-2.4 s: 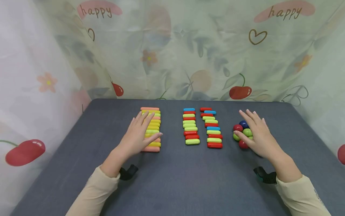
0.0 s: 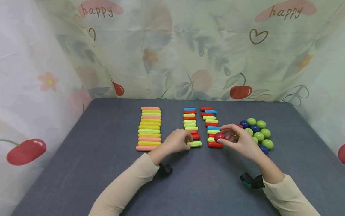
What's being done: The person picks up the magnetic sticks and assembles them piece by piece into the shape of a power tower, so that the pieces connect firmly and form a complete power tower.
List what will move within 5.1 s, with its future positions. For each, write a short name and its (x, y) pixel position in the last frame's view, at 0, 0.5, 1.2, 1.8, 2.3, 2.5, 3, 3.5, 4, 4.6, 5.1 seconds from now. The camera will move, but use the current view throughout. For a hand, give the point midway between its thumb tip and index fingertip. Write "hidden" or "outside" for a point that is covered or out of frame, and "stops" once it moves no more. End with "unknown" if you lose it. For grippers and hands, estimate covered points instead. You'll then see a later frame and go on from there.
red magnetic ball: (219, 137) (207, 139) (192, 144) (176, 140) (175, 139) (175, 139) (177, 148) (174, 150) (173, 151) (177, 157) (180, 164)
short lime magnetic stick: (195, 144) (195, 145) (187, 160) (178, 155) (180, 154) (181, 154) (187, 160) (186, 160) (185, 159) (189, 159) (193, 163)
short red magnetic stick: (195, 137) (195, 137) (195, 137) (193, 137) (190, 137) (190, 139) (189, 144) (186, 145) (185, 144) (186, 145) (187, 152)
green magnetic ball: (238, 135) (238, 135) (238, 135) (238, 135) (238, 135) (238, 135) (238, 135) (238, 136) (238, 136) (213, 133) (194, 141)
left hand: (191, 143) (191, 147) (192, 144) (177, 139) (177, 138) (178, 139) (185, 146) (183, 147) (182, 145) (185, 148) (188, 153)
right hand: (218, 134) (207, 136) (194, 140) (193, 137) (193, 138) (193, 139) (193, 141) (221, 127) (234, 132) (213, 131) (195, 139)

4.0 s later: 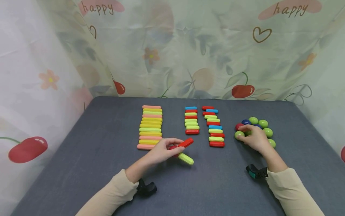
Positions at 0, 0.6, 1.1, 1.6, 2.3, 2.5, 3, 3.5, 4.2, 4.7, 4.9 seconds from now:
red magnetic ball: (174, 151) (178, 156) (182, 164) (183, 173) (181, 173) (181, 172) (189, 175) (199, 177) (198, 177) (200, 178) (201, 179)
short lime magnetic stick: (186, 159) (191, 159) (195, 163) (195, 166) (191, 165) (191, 164) (195, 164) (198, 163) (198, 163) (200, 164) (200, 165)
short red magnetic stick: (186, 143) (187, 144) (189, 151) (185, 160) (181, 159) (180, 158) (184, 163) (187, 168) (186, 168) (188, 170) (188, 171)
green magnetic ball: (239, 136) (215, 133) (196, 141) (188, 145) (180, 144) (179, 142) (178, 147) (176, 159) (175, 160) (176, 162) (176, 164)
short red magnetic stick: (192, 132) (192, 132) (192, 132) (192, 132) (192, 137) (190, 139) (192, 145) (188, 150) (186, 150) (187, 151) (187, 153)
red magnetic ball: (239, 127) (239, 127) (239, 127) (239, 127) (239, 127) (239, 127) (239, 127) (239, 127) (238, 129) (202, 142) (195, 145)
left hand: (184, 145) (186, 147) (189, 153) (188, 146) (181, 143) (180, 143) (183, 147) (184, 153) (182, 153) (184, 155) (184, 156)
right hand: (235, 132) (214, 130) (196, 138) (189, 140) (194, 136) (193, 139) (194, 144) (210, 130) (232, 125) (201, 138) (196, 142)

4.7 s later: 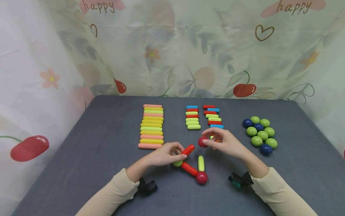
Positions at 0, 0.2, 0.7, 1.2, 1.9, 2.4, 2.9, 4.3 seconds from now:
red magnetic ball: (202, 178) (203, 179) (203, 180) (203, 179) (202, 166) (198, 167) (196, 167) (197, 155)
short lime magnetic stick: (201, 164) (201, 164) (201, 166) (198, 164) (195, 154) (192, 154) (192, 154) (186, 148)
short red magnetic stick: (189, 169) (190, 171) (189, 174) (189, 176) (189, 166) (185, 164) (183, 164) (186, 160)
green magnetic ball: (177, 161) (177, 164) (176, 168) (175, 172) (175, 166) (172, 162) (170, 160) (174, 164)
short red magnetic stick: (188, 151) (188, 153) (184, 161) (182, 161) (182, 153) (180, 152) (179, 151) (175, 152)
red magnetic ball: (203, 142) (197, 144) (193, 147) (190, 147) (188, 143) (187, 144) (187, 143) (176, 142)
short lime magnetic stick: (194, 127) (194, 127) (194, 127) (194, 127) (194, 127) (194, 127) (192, 133) (175, 134)
left hand: (185, 154) (185, 155) (190, 149) (187, 148) (182, 151) (175, 159) (172, 159) (174, 165)
right hand: (203, 137) (197, 141) (194, 144) (195, 158) (195, 150) (194, 128) (194, 133) (191, 126)

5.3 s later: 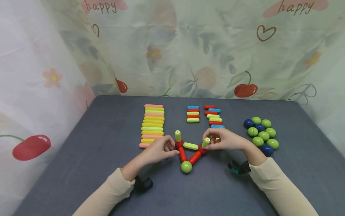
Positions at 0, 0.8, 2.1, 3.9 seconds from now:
red magnetic ball: (203, 149) (196, 147) (183, 141) (186, 139)
short lime magnetic stick: (191, 146) (185, 150) (176, 149) (180, 148)
short red magnetic stick: (195, 158) (195, 158) (188, 150) (193, 148)
green magnetic ball: (186, 167) (193, 172) (194, 162) (200, 160)
short red magnetic stick: (182, 154) (183, 163) (180, 161) (187, 159)
red magnetic ball: (179, 143) (173, 154) (168, 159) (175, 160)
short lime magnetic stick: (178, 136) (171, 148) (166, 153) (173, 153)
short lime magnetic stick: (206, 143) (197, 139) (182, 133) (185, 131)
short lime magnetic stick: (193, 121) (193, 121) (196, 137) (202, 153)
left hand: (177, 149) (173, 154) (168, 158) (176, 158)
right hand: (204, 142) (195, 139) (197, 138) unknown

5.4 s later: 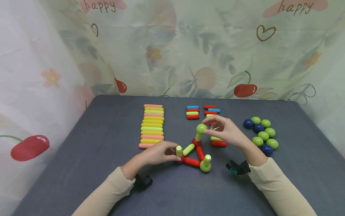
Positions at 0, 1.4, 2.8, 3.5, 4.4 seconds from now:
red magnetic ball: (197, 142) (197, 142) (195, 143) (184, 135) (183, 136)
short lime magnetic stick: (189, 149) (189, 150) (188, 151) (181, 144) (183, 143)
short red magnetic stick: (201, 153) (200, 153) (200, 153) (192, 143) (193, 142)
green magnetic ball: (205, 167) (205, 167) (205, 167) (202, 152) (204, 150)
short red magnetic stick: (192, 162) (192, 162) (192, 163) (189, 154) (192, 154)
short lime magnetic stick: (198, 137) (199, 137) (197, 138) (186, 129) (185, 130)
short lime magnetic stick: (207, 160) (207, 160) (207, 162) (203, 146) (205, 144)
green magnetic ball: (202, 129) (203, 129) (200, 130) (188, 121) (188, 121)
green magnetic ball: (258, 142) (245, 136) (210, 153) (205, 138) (208, 136)
dark blue magnetic ball: (267, 151) (267, 151) (267, 151) (262, 150) (219, 152)
right hand: (203, 126) (241, 133) (259, 139) (254, 146) (224, 151)

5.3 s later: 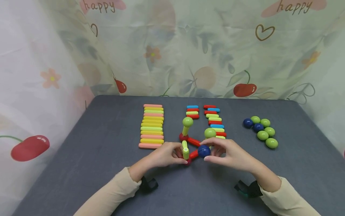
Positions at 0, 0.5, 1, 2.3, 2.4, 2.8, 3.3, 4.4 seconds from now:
red magnetic ball: (184, 139) (183, 142) (183, 142) (182, 156) stops
short lime magnetic stick: (184, 144) (187, 152) (187, 152) (192, 163) stops
short red magnetic stick: (194, 142) (193, 144) (192, 144) (194, 151) stops
short red magnetic stick: (194, 155) (199, 154) (204, 153) (205, 158) stops
red magnetic ball: (187, 161) (192, 166) (192, 166) (203, 174) stops
short lime magnetic stick: (186, 154) (194, 162) (194, 163) (206, 170) stops
short lime magnetic stick: (185, 131) (185, 135) (185, 135) (183, 149) stops
green magnetic ball: (188, 122) (187, 126) (187, 127) (183, 140) stops
dark blue magnetic ball: (204, 151) (198, 155) (197, 156) (211, 163) stops
long pink magnetic stick: (150, 146) (150, 146) (150, 146) (150, 146) (150, 146) (153, 146) (157, 146) (192, 139)
left hand: (185, 158) (181, 146) (186, 136) (185, 149) (185, 150) (167, 148) (165, 145) (194, 130)
right hand: (202, 151) (196, 155) (195, 156) (206, 144) stops

